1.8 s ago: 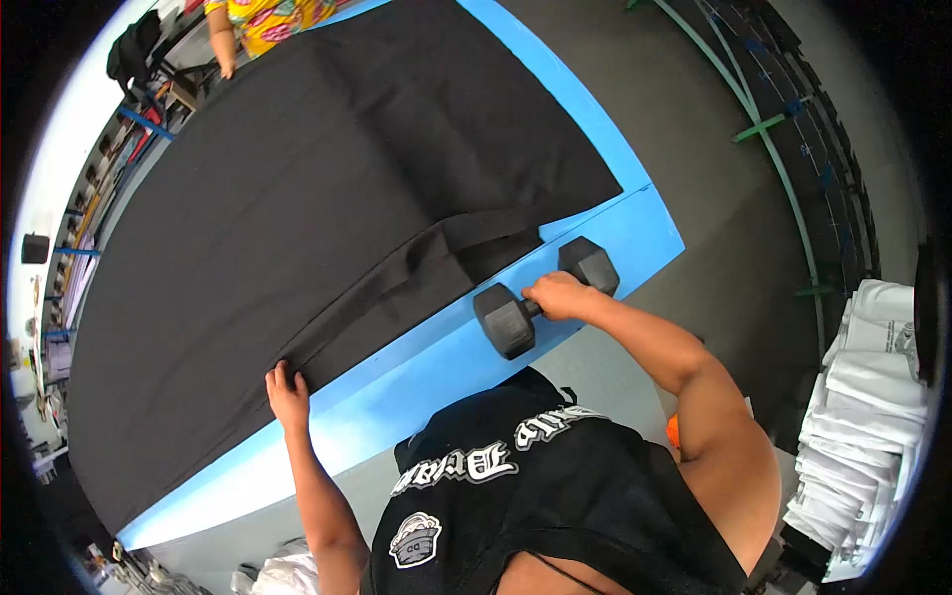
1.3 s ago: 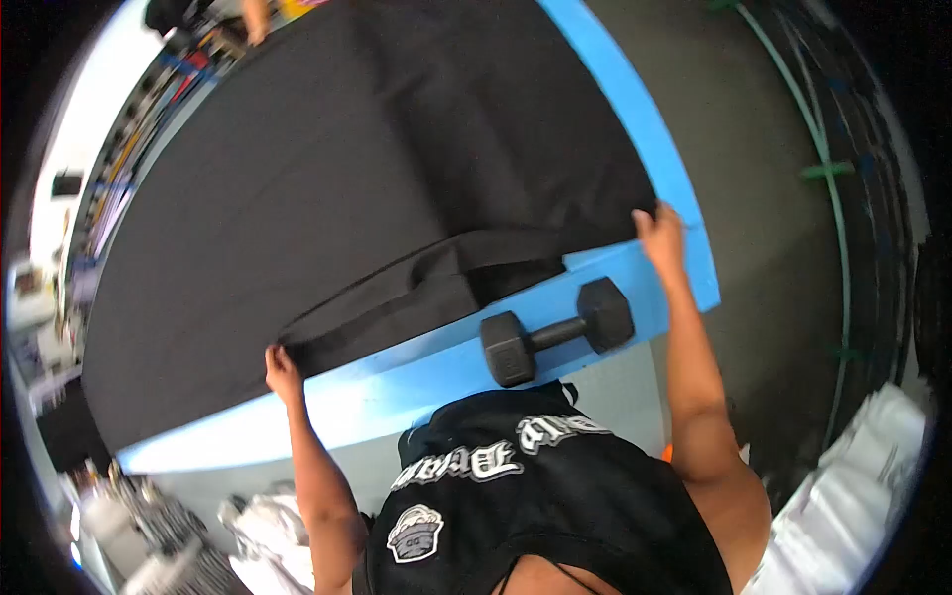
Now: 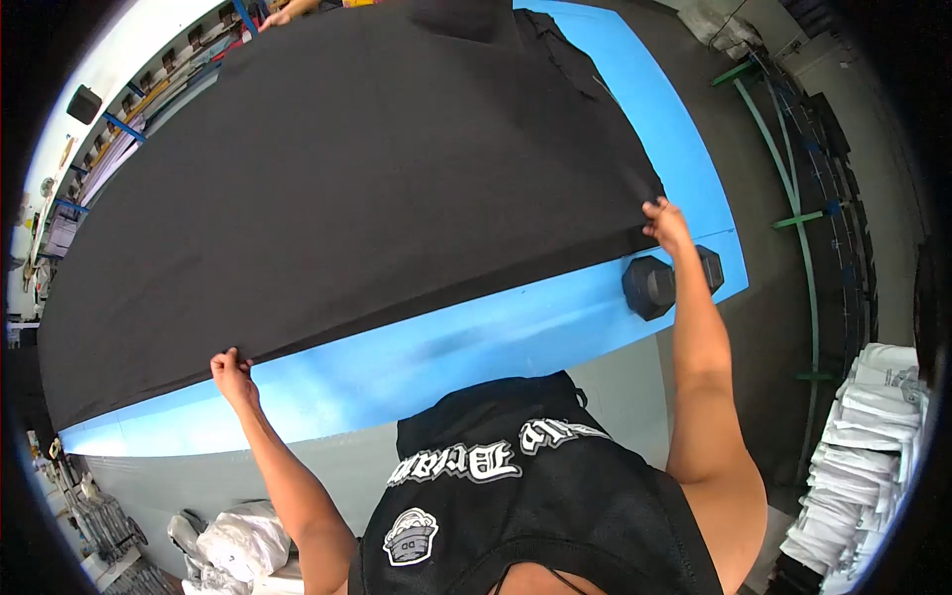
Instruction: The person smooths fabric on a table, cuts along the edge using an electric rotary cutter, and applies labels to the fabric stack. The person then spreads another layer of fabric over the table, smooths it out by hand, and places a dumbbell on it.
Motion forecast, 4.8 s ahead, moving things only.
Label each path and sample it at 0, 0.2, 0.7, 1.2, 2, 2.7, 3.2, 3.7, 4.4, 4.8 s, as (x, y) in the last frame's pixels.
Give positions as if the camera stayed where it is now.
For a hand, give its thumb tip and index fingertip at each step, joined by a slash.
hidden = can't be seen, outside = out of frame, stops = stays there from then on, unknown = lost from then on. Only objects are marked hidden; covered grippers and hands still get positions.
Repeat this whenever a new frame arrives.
black hex dumbbell: (669, 280) (669, 280) (669, 280) (669, 280) (669, 280) (669, 280) (669, 280) (669, 280) (673, 280) (577, 224)
black fabric sheet: (342, 186) (347, 175) (416, 196) (454, 196) (454, 206) (358, 253) (371, 239) (417, 211) stops
left hand: (231, 347)/(226, 357) (241, 347)/(237, 354) (274, 327)/(284, 338) (263, 327)/(270, 344) (268, 333)/(272, 357) (269, 333)/(275, 364) (270, 339)/(273, 368) (399, 265)/(377, 238) (392, 262)/(372, 236) (390, 264)/(369, 239)
right hand: (643, 201)/(648, 197) (629, 226)/(632, 225) (627, 227)/(636, 232) (626, 232)/(629, 236) (621, 243)/(631, 244) (569, 234)/(579, 204) (571, 234)/(582, 204) (556, 233)/(570, 200) (679, 285)/(669, 272) (587, 236)/(578, 222)

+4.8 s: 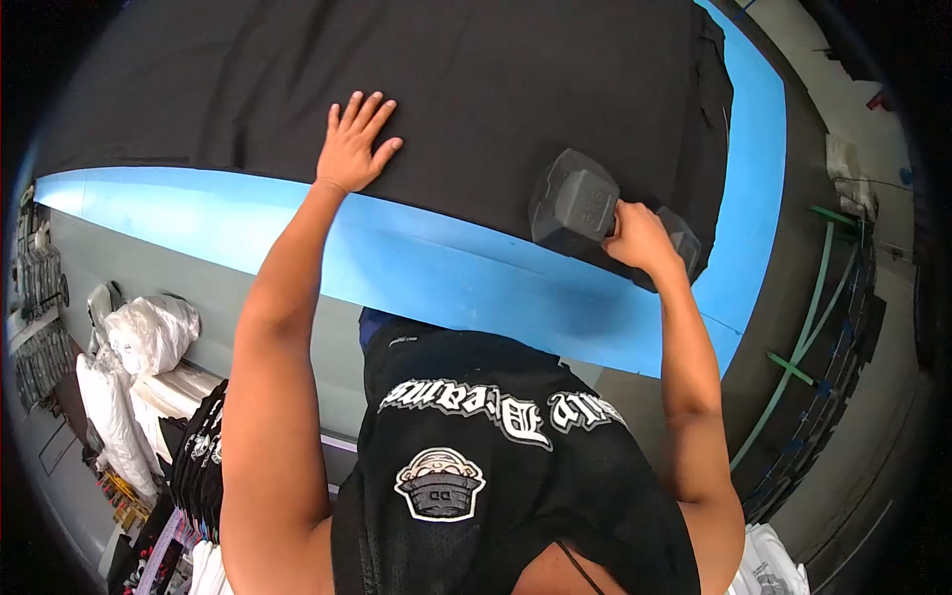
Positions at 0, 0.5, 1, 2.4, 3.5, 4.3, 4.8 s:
black hex dumbbell: (613, 223) (596, 220) (561, 215) stops
black fabric sheet: (431, 97) (431, 97) (226, 77) (206, 107) (170, 122) (165, 105) (131, 102)
left hand: (397, 138)/(392, 101) (326, 141)/(318, 113) (159, 153)/(163, 145) (94, 153)/(100, 158) (116, 150)/(114, 170) (108, 157)/(104, 175) (139, 138)/(140, 117)
right hand: (614, 243)/(615, 223) (601, 250)/(611, 202) (280, 143)/(309, 113) (300, 119)/(329, 91) unknown

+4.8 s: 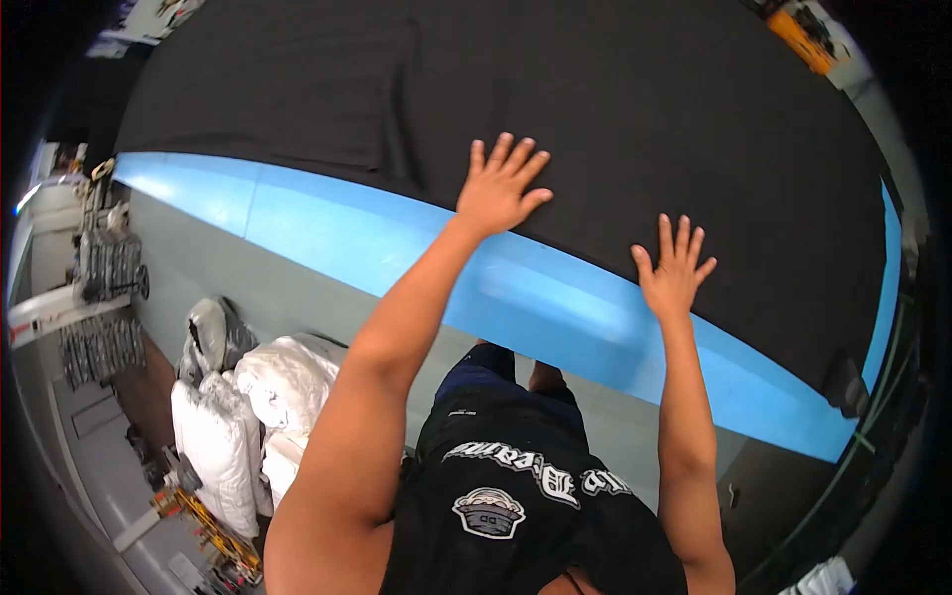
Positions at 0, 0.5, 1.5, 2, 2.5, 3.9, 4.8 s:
black fabric sheet: (521, 112) (381, 84) (355, 113) (269, 117) (291, 119) (269, 109) (224, 95)
left hand: (548, 194)/(543, 153) (291, 154)/(294, 143) (211, 136)/(206, 136) (186, 130)/(182, 126) (219, 141)/(215, 135) (250, 116)/(246, 99) (184, 145)/(185, 139)
right hand: (636, 249)/(665, 217) (484, 151)/(526, 123) (478, 155)/(511, 130) unknown

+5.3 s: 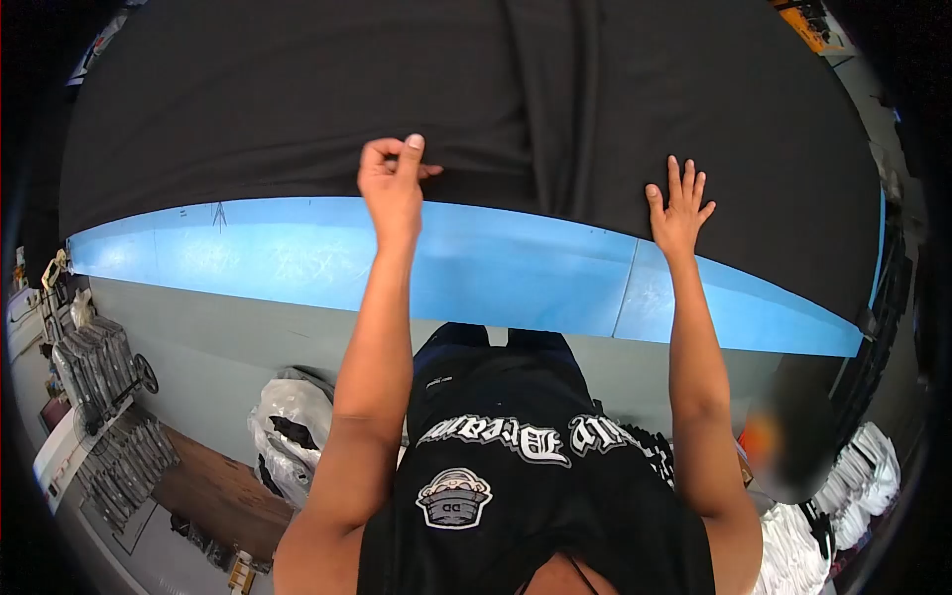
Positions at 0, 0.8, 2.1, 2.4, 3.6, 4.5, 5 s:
black fabric sheet: (483, 104) (385, 131) (405, 129) (426, 121) (195, 135) (194, 143) (136, 176)
left hand: (408, 137)/(402, 149) (248, 169)/(226, 163) (236, 178)/(234, 172) (250, 159)/(240, 152) (154, 206)/(153, 197) (89, 220)/(94, 214) (89, 216)/(96, 211)

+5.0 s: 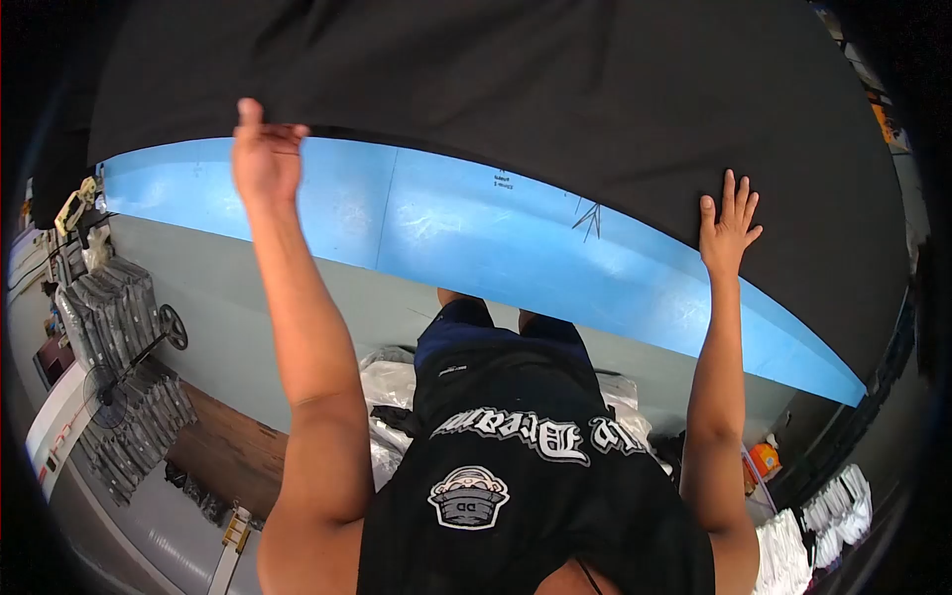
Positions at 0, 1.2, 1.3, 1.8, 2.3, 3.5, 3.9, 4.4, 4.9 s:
black fabric sheet: (506, 82) (491, 66) (484, 45) (484, 45) (304, 34) (267, 61) (237, 67) (280, 66) (283, 69)
left hand: (244, 103)/(268, 97) (300, 115)/(279, 152) (282, 102)/(272, 135) (452, 115)/(448, 64) (190, 132)/(187, 120) (127, 139)/(140, 137) (140, 135)/(146, 144) (135, 135)/(139, 145) (146, 136)/(149, 152)
right hand: (705, 195)/(731, 172) (611, 161)/(647, 128) (611, 160)/(646, 128) (579, 112)/(629, 81) (436, 95)/(479, 53) (373, 81)/(408, 42) (385, 81)/(415, 42) (388, 80)/(426, 43) (333, 86)/(365, 43)

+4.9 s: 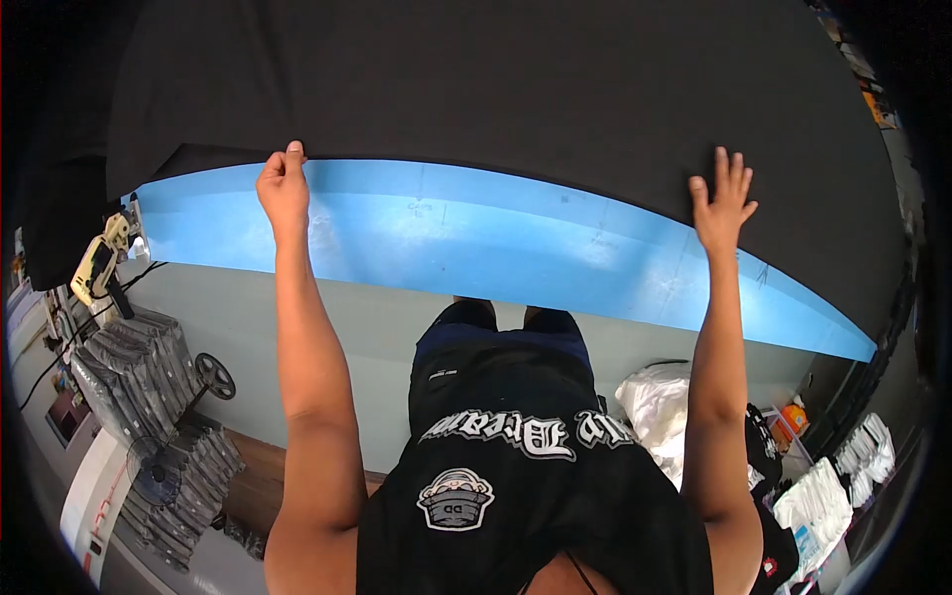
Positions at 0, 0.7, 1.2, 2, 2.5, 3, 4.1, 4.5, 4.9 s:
black fabric sheet: (506, 89) (553, 81) (553, 81) (285, 56) (230, 81) (254, 84) (253, 91) (224, 102) (224, 102)
left hand: (294, 142)/(301, 170) (316, 106)/(308, 122) (520, 123)/(513, 72) (190, 146)/(187, 141) (92, 188)/(92, 187) (128, 158)/(138, 162) (135, 172)/(139, 194) (115, 170)/(117, 180) (183, 142)/(179, 113)
right hand: (691, 176)/(719, 149) (574, 160)/(608, 118) (681, 168)/(716, 150) (383, 86)/(429, 43) unknown

